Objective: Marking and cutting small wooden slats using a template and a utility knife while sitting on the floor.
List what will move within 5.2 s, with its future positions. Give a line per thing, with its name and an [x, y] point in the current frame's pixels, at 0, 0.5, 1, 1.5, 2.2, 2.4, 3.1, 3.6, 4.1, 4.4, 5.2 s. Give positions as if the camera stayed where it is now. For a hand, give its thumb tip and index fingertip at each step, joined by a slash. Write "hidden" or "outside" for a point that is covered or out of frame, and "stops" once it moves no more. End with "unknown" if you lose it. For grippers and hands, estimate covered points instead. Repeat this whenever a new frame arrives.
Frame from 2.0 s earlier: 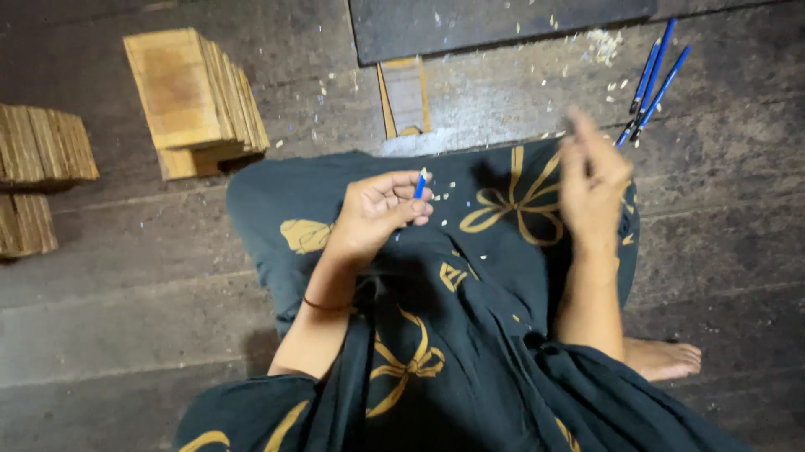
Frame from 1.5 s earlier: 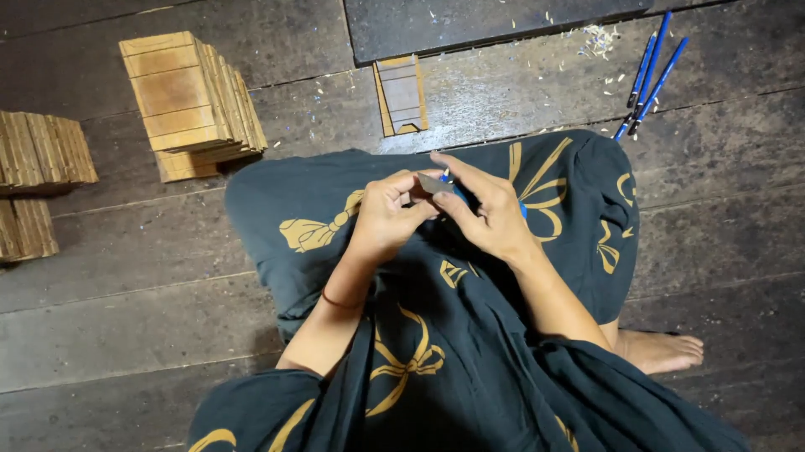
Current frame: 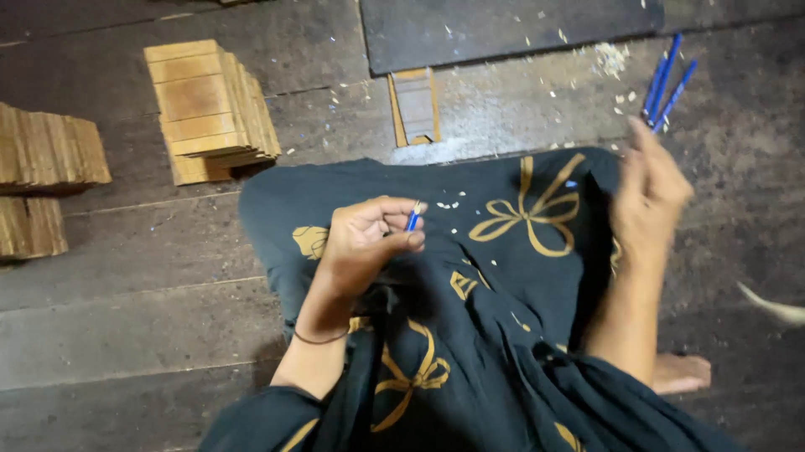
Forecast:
blue utility knife: [642, 157] [491, 201] [492, 202] [614, 151] [484, 205] [486, 204] [485, 202] [513, 170] [478, 200] [480, 200] [584, 71]
short blue pencil: [413, 222] [456, 189] [459, 193] [437, 201] [450, 193] [451, 197] [447, 190] [439, 183] [446, 186] [444, 189] [427, 133]
left hand: [426, 231]/[427, 198] [461, 201]/[460, 173] [462, 211]/[465, 183] [438, 221]/[446, 193] [451, 207]/[455, 183] [451, 212]/[457, 191] [450, 203]/[452, 181] [438, 193]/[441, 172] [444, 200]/[446, 176] [446, 202]/[448, 180] [431, 142]/[427, 129]
right hand: [614, 145]/[613, 121] [470, 196]/[467, 159] [463, 202]/[458, 170] [596, 146]/[591, 123] [453, 201]/[449, 167] [456, 202]/[450, 173] [456, 196]/[450, 165] [505, 161]/[497, 132] [450, 193]/[448, 159] [449, 190]/[440, 163] [450, 124]/[454, 102]

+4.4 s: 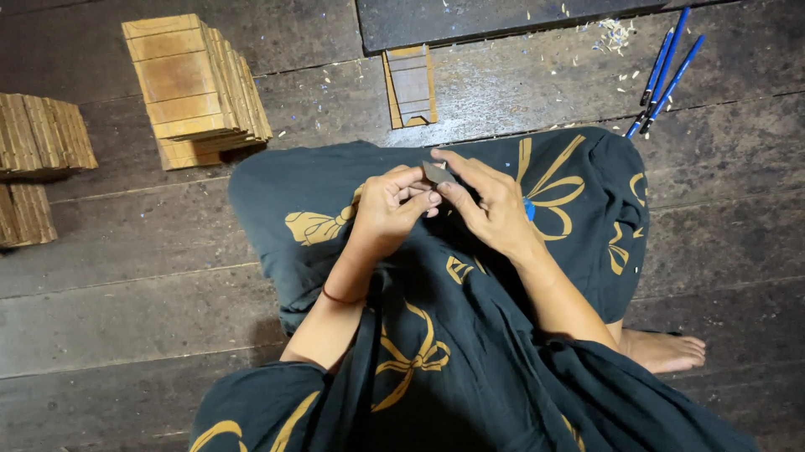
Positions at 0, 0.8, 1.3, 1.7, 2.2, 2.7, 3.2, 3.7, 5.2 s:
blue utility knife: [475, 191] [579, 56] stops
short blue pencil: [438, 181] [420, 123] [448, 92] [439, 65] [436, 58] [444, 87] [435, 53] [433, 149] [388, 80]
left hand: [440, 195]/[441, 172] [424, 133]/[420, 119] [410, 106]/[407, 80] [408, 107]/[404, 73] [410, 109]/[404, 74] [409, 110]/[405, 74] [408, 110]/[406, 73] [410, 108]/[408, 78] [407, 62]/outside
right hand: [442, 182]/[433, 155] [442, 114]/[446, 90] [444, 100]/[445, 87] [440, 69]/[441, 62] [436, 62]/[432, 60] [446, 91]/[445, 88] [439, 54]/[434, 55] [438, 159]/[436, 154] [389, 95]/[387, 94]

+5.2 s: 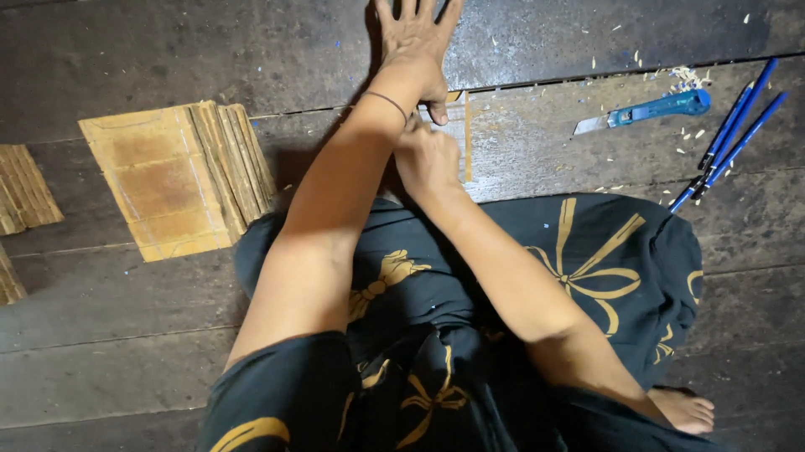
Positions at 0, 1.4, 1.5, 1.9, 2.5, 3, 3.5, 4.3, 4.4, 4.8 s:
short blue pencil: [413, 123] [468, 185] [472, 190] [500, 119] [430, 96] [429, 97] [429, 94] hidden hidden hidden
left hand: [442, 118]/outside [434, 115]/[458, 15] [421, 108]/[446, 68] [442, 172]/[441, 128] [447, 168]/[440, 142] [433, 151]/[433, 149] [443, 166]/[439, 144] [443, 168]/[442, 131] [443, 169]/[442, 130] [424, 171]/[438, 134]
right hand: [413, 142]/[410, 139] [463, 226]/[464, 217] [486, 200]/[485, 183] [506, 121]/[503, 114] [434, 102]/[433, 101] [434, 102]/[437, 108] [445, 99]/[447, 107] [463, 94]/[465, 97] [464, 94]/[464, 98] [483, 90]/[472, 94]

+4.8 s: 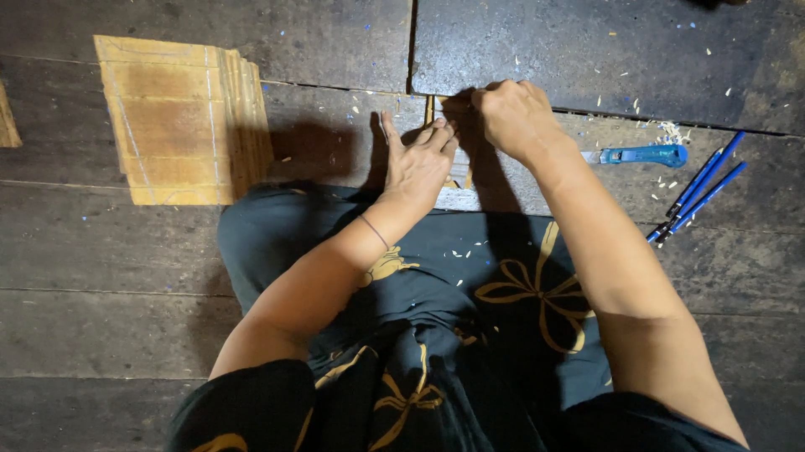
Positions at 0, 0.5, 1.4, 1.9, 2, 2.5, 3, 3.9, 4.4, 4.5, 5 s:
short blue pencil: hidden hidden [449, 193] [450, 193] [451, 192] [469, 202] [554, 177] [563, 181] [565, 184] [564, 184] [574, 183]
grey notched template: [457, 146] [457, 146] [458, 145] [459, 146] [459, 145] [457, 148] [522, 157] [536, 168] [538, 168] [535, 169] [547, 168]
small wooden slat: [453, 143] [453, 143] [453, 143] [453, 143] [453, 143] [453, 143] [453, 141] [270, 157] [175, 127] [178, 121] [172, 132]
left hand: [432, 176]/[452, 143] [436, 171]/[448, 156] [437, 161]/[460, 136] [436, 161]/[459, 136] [439, 159]/[459, 137] [434, 159]/[461, 135] [427, 148]/[426, 117] [309, 244]/[175, 177] [222, 200]/[44, 127] [229, 189]/[67, 117] [484, 93]/outside
right hand: [503, 110]/[492, 112] [487, 126]/[486, 122] [453, 211]/[452, 201] [456, 207]/[455, 191] [455, 205]/[456, 190] [474, 213]/[474, 208] [492, 185]/[549, 170] [515, 181]/[568, 179] [515, 183]/[567, 177] [515, 184]/[564, 177] [518, 186]/[573, 178]

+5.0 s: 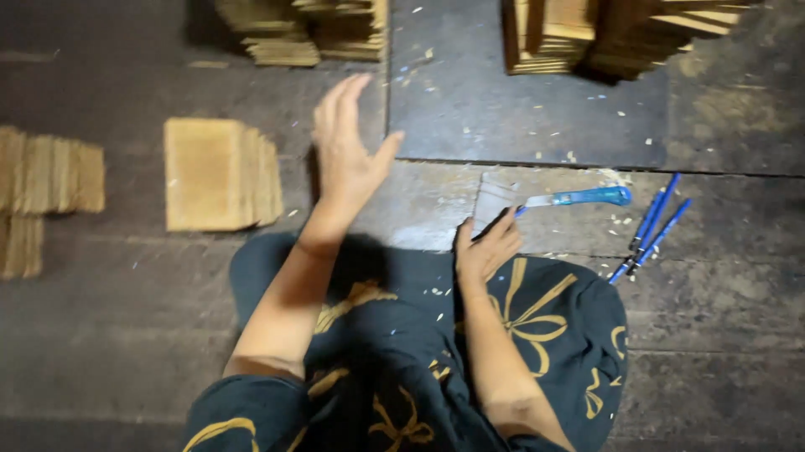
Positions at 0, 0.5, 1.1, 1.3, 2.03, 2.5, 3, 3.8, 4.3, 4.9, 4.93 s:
grey notched template: [492, 203] [500, 197] [492, 203] [490, 206] [489, 203] [500, 201] [584, 253] [639, 325] outside outside outside
small wooden slat: hidden [555, 14] [436, 193] [423, 213] [430, 193] stops
left hand: [398, 133]/[367, 78] [551, 57]/outside [434, 234]/[450, 155] [417, 254]/[431, 185] [423, 250]/[425, 194] [418, 271]/[418, 253] [418, 235]/[417, 221] [495, 379]/[512, 333] [475, 310]/[488, 281] [416, 433]/[446, 420] [403, 438]/[438, 411]
right hand: [472, 220]/[514, 209] [479, 211]/[520, 201] [470, 220]/[512, 208] [467, 221]/[510, 208] [468, 219]/[510, 208] [480, 215]/[517, 208] [561, 276]/[600, 266] [609, 361]/[658, 342] outside outside outside

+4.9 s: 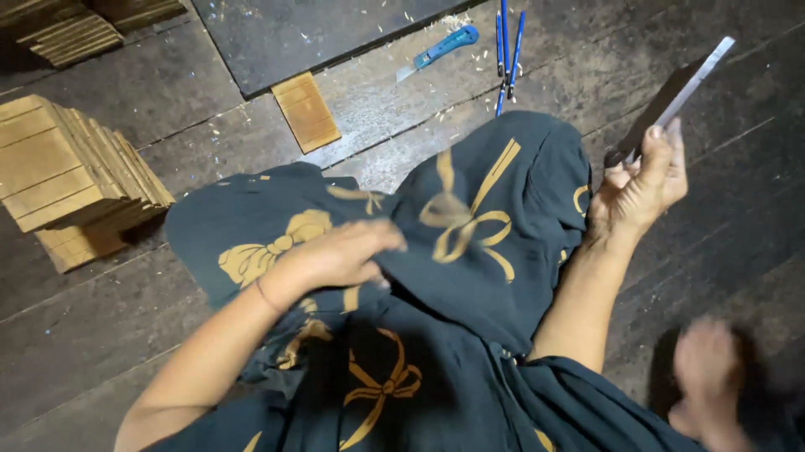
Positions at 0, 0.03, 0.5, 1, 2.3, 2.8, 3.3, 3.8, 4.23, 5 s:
grey notched template: [673, 100] [671, 101] [656, 104] [644, 107] [671, 103] [360, 94] [298, 108] stops
left hand: [375, 279]/[397, 258] [373, 298]/[394, 264] [421, 199]/[417, 167] [413, 203]/[394, 216] [402, 209]/[405, 215] [282, 154]/[280, 142] [280, 130]/[272, 114] [284, 135]/[268, 107] stops
right hand: [653, 133]/[677, 120] [651, 132]/[674, 120] [634, 137]/[654, 131] [627, 135]/[645, 134] [647, 127]/[680, 117] [367, 125]/[378, 98] [298, 137]/[313, 94] [317, 135]/[317, 100] stops

